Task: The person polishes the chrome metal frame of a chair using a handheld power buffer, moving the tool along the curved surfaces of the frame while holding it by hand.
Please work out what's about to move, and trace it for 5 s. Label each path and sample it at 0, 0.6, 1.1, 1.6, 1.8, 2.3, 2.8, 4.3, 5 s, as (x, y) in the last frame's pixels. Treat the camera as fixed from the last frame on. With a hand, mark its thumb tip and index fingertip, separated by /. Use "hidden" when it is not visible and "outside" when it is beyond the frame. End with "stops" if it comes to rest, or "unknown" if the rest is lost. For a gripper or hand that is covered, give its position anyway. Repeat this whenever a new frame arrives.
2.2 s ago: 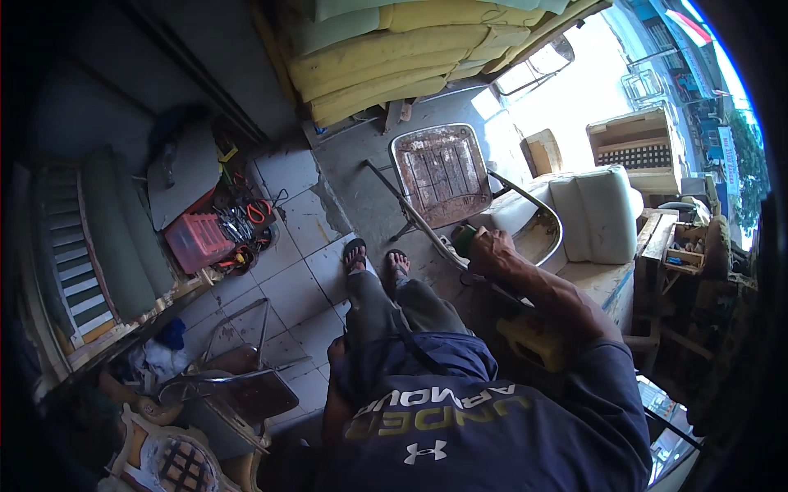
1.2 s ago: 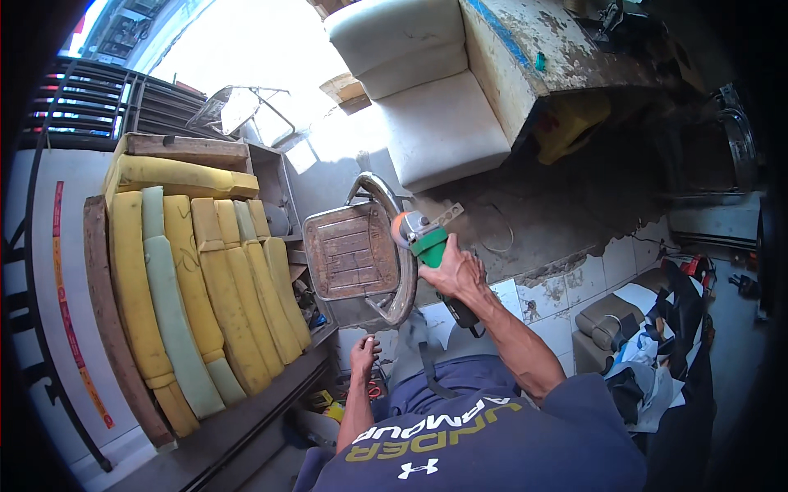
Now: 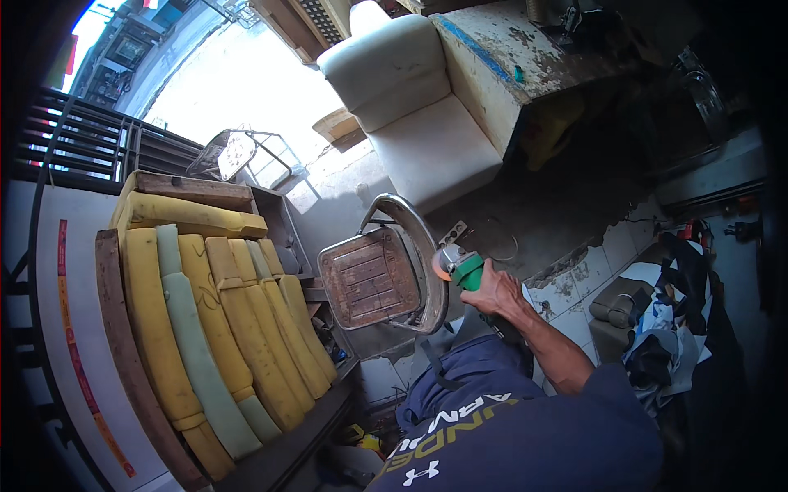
green angle grinder: (470, 277) (458, 248) (457, 253) (456, 238) (451, 230) (435, 192) (440, 187) (460, 220) (445, 225)
right hand: (464, 292)/(485, 263) (455, 269)/(473, 248) (455, 265)/(469, 247) (454, 250)/(466, 234) (455, 240)/(465, 227) (445, 202)/(453, 188) (447, 189)/(453, 172) (463, 224)/(456, 222) (448, 224)/(438, 232)

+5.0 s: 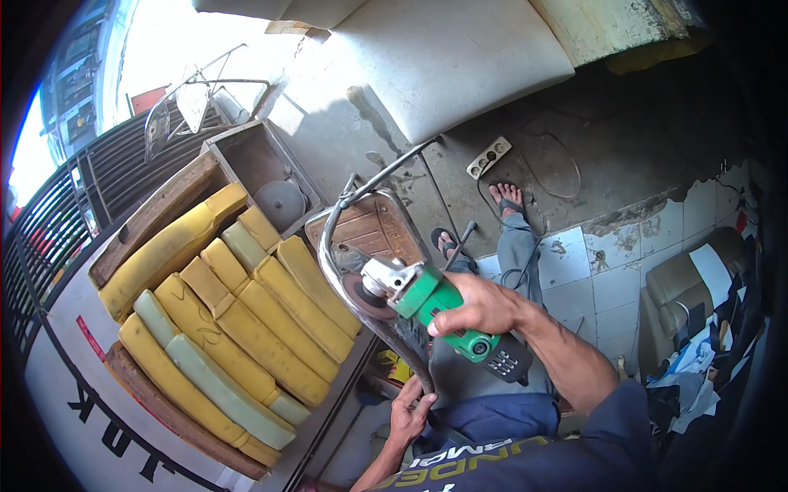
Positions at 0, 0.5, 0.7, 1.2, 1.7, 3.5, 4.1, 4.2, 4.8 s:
green angle grinder: (437, 307) (410, 246) (400, 224) (402, 234) (402, 231) (427, 293) (420, 281) (416, 283) (409, 274)
chrome folding chair with brown seat: (369, 252) (370, 282) (369, 272) (370, 282) (368, 277) (368, 264) (365, 253) stops
right hand: (434, 331)/(427, 309) (405, 269)/(418, 251) (394, 247)/(414, 235) (404, 257)/(425, 244) (397, 252)/(414, 244) (430, 315)/(446, 276) (431, 307)/(444, 267) (430, 306)/(442, 267) (422, 291)/(435, 255)

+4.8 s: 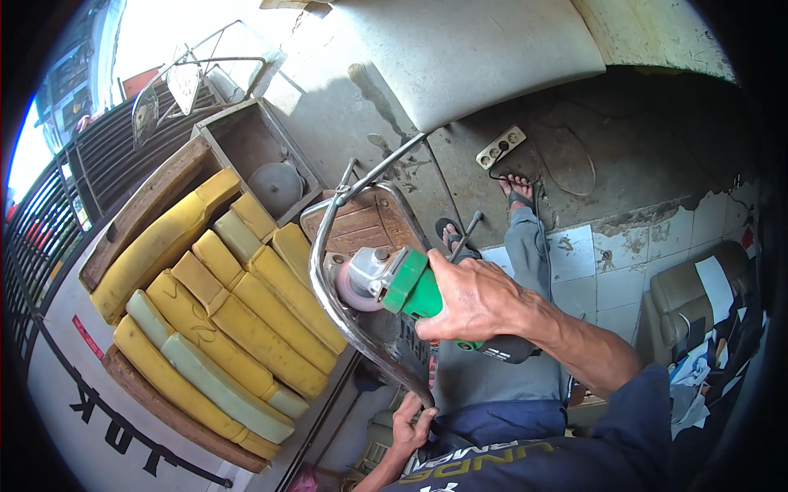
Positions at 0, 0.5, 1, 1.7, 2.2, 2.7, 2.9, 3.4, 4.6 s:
green angle grinder: (419, 292) (410, 270) (404, 253) (428, 286) (432, 303) (442, 297) (435, 309) (439, 327) (421, 334)
chrome folding chair with brown seat: (367, 244) (366, 256) (367, 276) (362, 266) (364, 257) (369, 259) stops
right hand: (433, 314)/(448, 269) (417, 304)/(436, 256) (401, 283)/(427, 246) (421, 313)/(441, 271) (430, 325)/(442, 277) (435, 326)/(456, 283) (435, 334)/(455, 289) (437, 355)/(460, 313) (430, 359)/(447, 313)

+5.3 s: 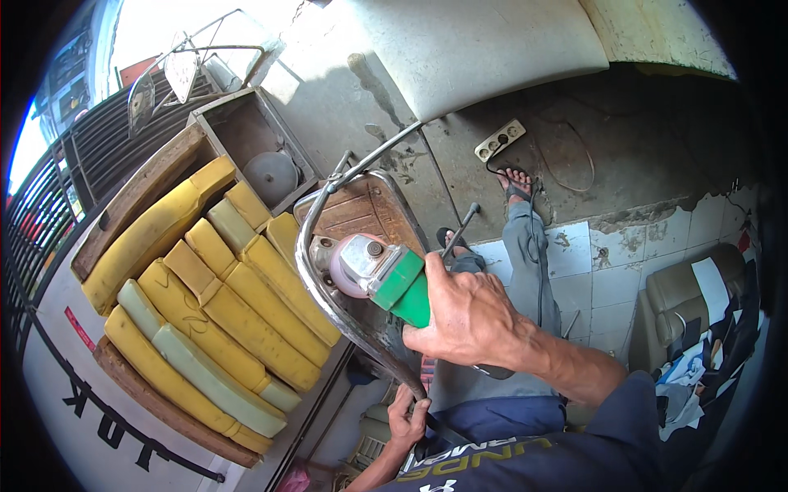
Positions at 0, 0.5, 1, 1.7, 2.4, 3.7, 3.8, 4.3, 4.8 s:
green angle grinder: (406, 290) (405, 274) (430, 303) (430, 278) (398, 233) (429, 275) (433, 269) (428, 264) (408, 236)
chrome folding chair with brown seat: (363, 236) (362, 249) (363, 248) (358, 252) (364, 261) (359, 258) (360, 255) (358, 255) (363, 267)
right hand: (420, 330)/(439, 270) (421, 308)/(438, 260) (442, 333)/(457, 284) (432, 308)/(450, 261) (410, 264)/(425, 221) (430, 301)/(447, 260) (433, 301)/(452, 262) (439, 301)/(451, 256) (426, 270)/(435, 223)

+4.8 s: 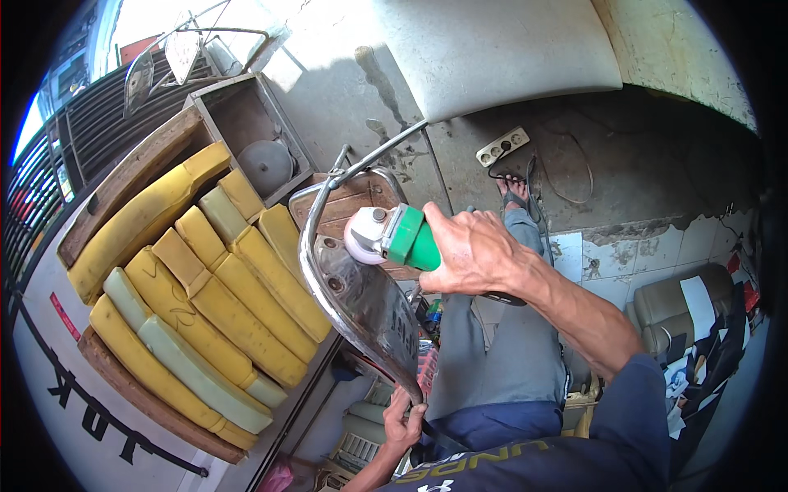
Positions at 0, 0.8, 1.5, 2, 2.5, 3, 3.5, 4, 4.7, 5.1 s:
green angle grinder: (416, 242) (424, 253) (412, 248) (403, 231) (405, 238) (396, 209) (273, 239) (218, 274) (215, 273) (237, 251)
chrome folding chair with brown seat: (361, 268) (359, 265) (361, 278) (362, 269) (363, 269) (305, 275) (269, 294) (264, 306) (261, 300) (266, 296)
left hand: (425, 406)/(419, 399) (425, 405)/(420, 397) (425, 407)/(419, 399) (426, 406)/(419, 396) (429, 406)/(420, 392) (333, 398)/(332, 402) (289, 394)/(288, 393) (278, 387)/(278, 388) (280, 390)/(271, 377) (283, 390)/(272, 372)
right hand: (432, 278)/(443, 231) (432, 291)/(447, 246) (419, 280)/(428, 237) (409, 256)/(422, 235) (404, 264)/(407, 240) (392, 239)/(401, 187) (282, 259)/(282, 217) (231, 276)/(205, 260) (220, 260)/(199, 267) (248, 246)/(222, 246)

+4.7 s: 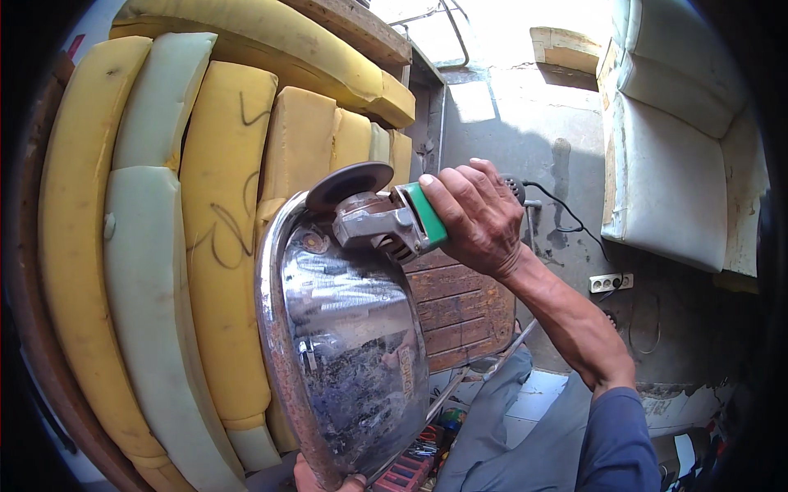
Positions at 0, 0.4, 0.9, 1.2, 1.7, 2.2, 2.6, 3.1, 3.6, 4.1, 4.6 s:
green angle grinder: (419, 215) (445, 218) (449, 214) (432, 214) (417, 215) (424, 209) (435, 225) (447, 221) (455, 209) (413, 252) (425, 262)
left hand: (355, 475)/(344, 449) (350, 475)/(338, 437) (357, 473)/(349, 455) (358, 470)/(352, 459) (358, 466)/(348, 462) (357, 473)/(350, 458) (352, 475)/(344, 441) (362, 466)/(354, 463) (357, 470)/(349, 472) (351, 473)/(341, 476) (344, 468)/(336, 471)
right hand: (430, 205)/(427, 177) (453, 226)/(451, 190) (448, 245)/(462, 194) (429, 242)/(443, 185) (407, 239)/(426, 178) (409, 225)/(434, 171) (426, 239)/(444, 193) (441, 249)/(463, 206) (447, 236)/(467, 204) (408, 285)/(431, 222) (421, 303)/(430, 240)

